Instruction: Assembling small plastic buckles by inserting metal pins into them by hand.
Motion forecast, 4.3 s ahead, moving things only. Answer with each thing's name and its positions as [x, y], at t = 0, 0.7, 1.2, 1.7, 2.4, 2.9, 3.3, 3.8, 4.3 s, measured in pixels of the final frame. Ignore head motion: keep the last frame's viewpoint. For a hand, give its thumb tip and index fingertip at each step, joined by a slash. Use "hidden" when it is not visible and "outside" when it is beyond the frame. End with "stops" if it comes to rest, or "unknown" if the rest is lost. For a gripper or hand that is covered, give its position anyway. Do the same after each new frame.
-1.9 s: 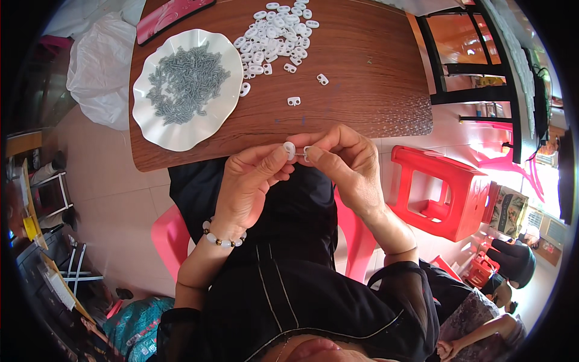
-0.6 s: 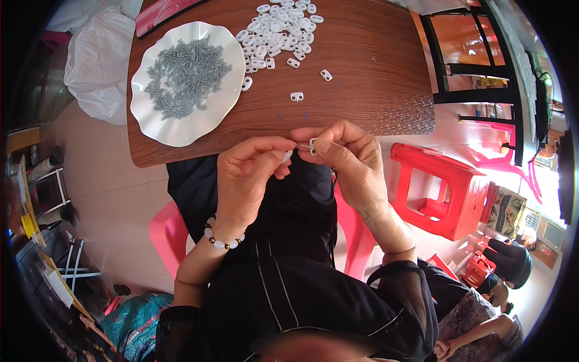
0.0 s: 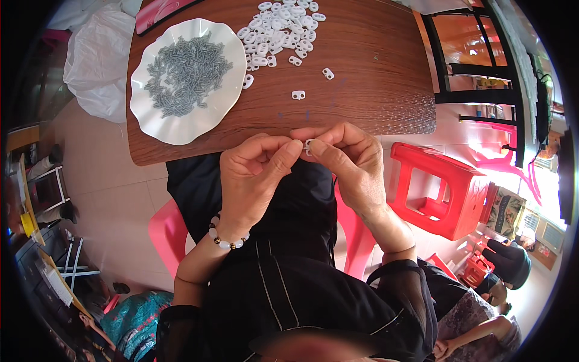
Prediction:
white oval buckle housing: hidden hidden [299, 149] [293, 133] [262, 164] [248, 166] [237, 168] hidden hidden
white two-hole buckle insert: [309, 148] [308, 143] [308, 141] [306, 123] [325, 81] hidden hidden hidden hidden
small metal spring pin: hidden hidden hidden hidden [291, 127] [275, 118] hidden hidden hidden
left hand: [296, 149]/[299, 144] [298, 146]/[303, 140] [289, 142]/[301, 136] [283, 126]/[296, 123] [255, 143]/[265, 149] [266, 149]/[276, 159] [257, 150]/[268, 158] [276, 170]/[284, 175] [277, 168]/[287, 174]
right hand: [319, 144]/[315, 149] [318, 142]/[315, 145] [319, 137]/[316, 141] [318, 118]/[312, 124] [335, 79]/[327, 80] [292, 122]/[284, 111] [277, 112]/[278, 107] [298, 179]/[296, 171] [302, 179]/[298, 172]

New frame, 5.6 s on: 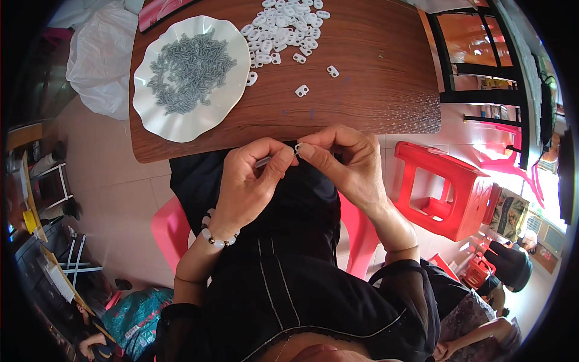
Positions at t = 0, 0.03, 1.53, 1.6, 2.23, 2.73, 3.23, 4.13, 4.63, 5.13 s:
white oval buckle housing: [261, 162] [261, 162] hidden hidden [271, 144] [295, 140] [319, 137] [291, 135] [293, 142] [293, 144]
white two-hole buckle insert: [299, 149] [298, 150] [306, 139] [306, 139] [321, 134] [354, 128] [354, 122] [319, 145] [315, 150] [312, 150]
small metal spring pin: hidden hidden [299, 144] [300, 143] [313, 130] hidden hidden [311, 145] [307, 150] [304, 151]
left hand: [292, 151]/[293, 162] [292, 151]/[293, 162] [278, 139]/[297, 156] [276, 138]/[296, 153] [270, 139]/[281, 112] [322, 136]/[336, 114] [323, 145]/[321, 112] [282, 139]/[290, 126] [283, 146]/[290, 133] [286, 151]/[289, 135]
right hand: [306, 151]/[305, 147] [305, 151]/[305, 148] [312, 140]/[309, 136] [313, 139]/[310, 136] [328, 133]/[323, 131] [368, 128]/[355, 128] [368, 120]/[355, 122] [333, 136]/[326, 143] [325, 145]/[323, 151] [321, 146]/[321, 151]

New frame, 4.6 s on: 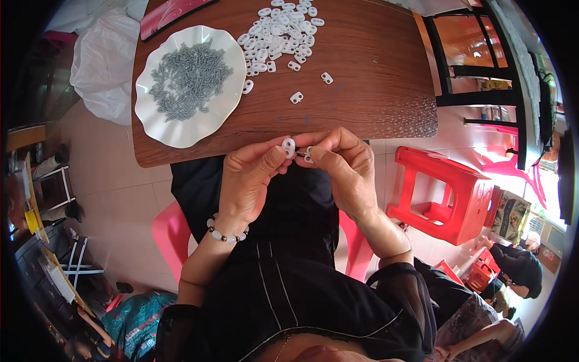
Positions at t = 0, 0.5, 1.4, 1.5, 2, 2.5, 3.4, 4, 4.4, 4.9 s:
white oval buckle housing: [288, 148] [287, 149] [296, 168] [297, 171] [300, 178] [301, 187] [301, 196] [302, 172] [301, 157] [302, 157]
white two-hole buckle insert: [308, 155] [305, 155] [302, 176] [302, 179] [302, 186] [304, 192] [302, 199] [304, 175] [305, 160] [305, 160]
left hand: [278, 152]/[285, 138] [281, 156]/[283, 141] [290, 173]/[295, 159] [290, 177]/[296, 162] [291, 184]/[295, 173] [294, 187]/[300, 178] [294, 194]/[301, 185] [296, 172]/[304, 163] [291, 158]/[299, 147] [293, 162]/[296, 149]
right hand: [318, 150]/[317, 156] [315, 151]/[315, 156] [305, 175]/[299, 147] [305, 181]/[292, 144] [303, 206]/[277, 157] [302, 208]/[282, 170] [300, 211]/[285, 185] [297, 179]/[286, 164] [309, 168]/[285, 134] [305, 167]/[284, 138]

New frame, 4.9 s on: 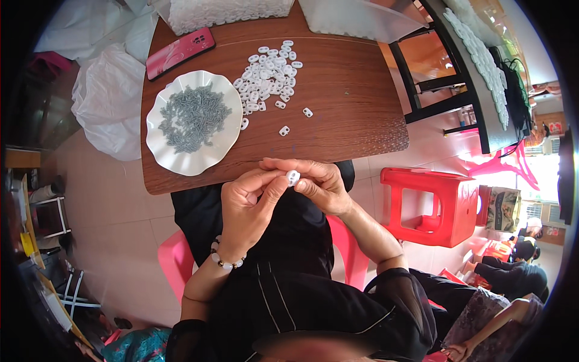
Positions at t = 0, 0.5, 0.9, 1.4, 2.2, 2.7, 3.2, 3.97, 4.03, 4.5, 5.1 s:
white oval buckle housing: [292, 177] [334, 68] hidden hidden hidden hidden hidden hidden hidden hidden hidden
white two-hole buckle insert: [295, 179] [336, 70] hidden hidden hidden hidden hidden hidden hidden hidden hidden
white two-hole buckle insert: hidden hidden hidden hidden [289, 83] [282, 124] [276, 154] [281, 157] [280, 157] [285, 159] hidden
left hand: [285, 181]/[287, 172] [250, 154]/[254, 166] [257, 157]/[259, 171] [260, 158]/[261, 171] [262, 156]/[266, 163] [265, 146]/[272, 143] [271, 158]/[274, 154] [284, 164]/[284, 161] [280, 165]/[280, 161] [278, 165]/[278, 163] [202, 131]/[200, 121]
right hand: [295, 185]/[277, 163] [333, 74]/[328, 58] outside [299, 77]/[295, 71] [291, 86]/[296, 81] [289, 123]/[287, 120] [283, 154]/[281, 155] [293, 157]/[293, 158] [290, 158]/[289, 158] [289, 165]/[290, 164] [297, 151]/[297, 160]

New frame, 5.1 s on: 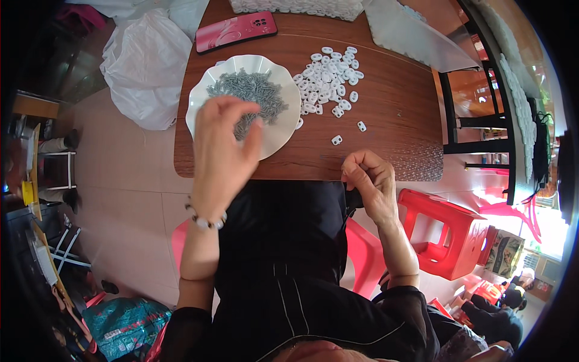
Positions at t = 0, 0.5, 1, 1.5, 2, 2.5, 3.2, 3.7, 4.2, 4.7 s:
white two-hole buckle insert: hidden hidden hidden hidden hidden hidden hidden [343, 181] [341, 190] [337, 192]
left hand: [254, 121]/[254, 110] [266, 68]/[260, 65] [262, 69]/[260, 72] [250, 101]/[253, 93] [245, 110]/[247, 101] [281, 144]/[281, 130] [330, 184]/[333, 186] [328, 183]/[328, 186] [332, 192]/[331, 192] [331, 193]/[329, 194]
right hand: [347, 164]/[344, 172] [340, 169]/[338, 174] [338, 163]/[337, 167] [279, 123]/[278, 110] [276, 112]/[271, 101] [293, 156]/[290, 150] [347, 189]/[346, 183] [349, 184]/[345, 180] [346, 194]/[346, 196] [345, 196]/[346, 199]

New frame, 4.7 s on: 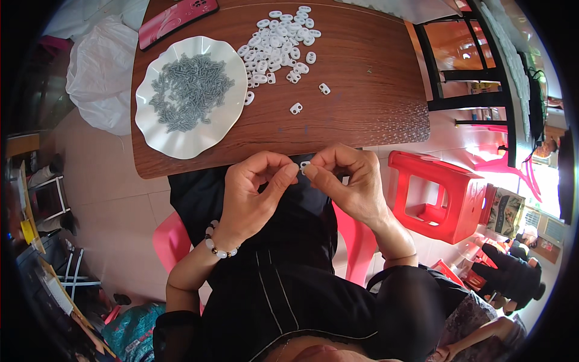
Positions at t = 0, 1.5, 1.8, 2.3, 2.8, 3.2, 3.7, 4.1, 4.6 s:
white two-hole buckle insert: [305, 167] [306, 156] [303, 157] [305, 154] [332, 149] [336, 151] [335, 151] [333, 152] [346, 148]
small metal spring pin: hidden [298, 157] [297, 159] [297, 155] [322, 148] [326, 149] [325, 151] [323, 151] [337, 146]
white oval buckle housing: [311, 58] [311, 58] [311, 58] [311, 58] [311, 58] [311, 58] [311, 58] [312, 57] [315, 120]
left hand: [296, 169]/[296, 170] [287, 157]/[294, 160] [290, 158]/[293, 160] [289, 155]/[294, 157] [296, 126]/[288, 108] [305, 85]/[303, 70] [306, 71]/[298, 57] [311, 60]/[303, 54] [307, 115]/[313, 107]
right hand: [314, 171]/[316, 174] [311, 158]/[311, 161] [309, 161]/[310, 163] [309, 158]/[310, 160] [335, 151]/[335, 155] [340, 153]/[339, 157] [340, 156]/[339, 159] [339, 155]/[339, 160] [352, 148]/[348, 153]

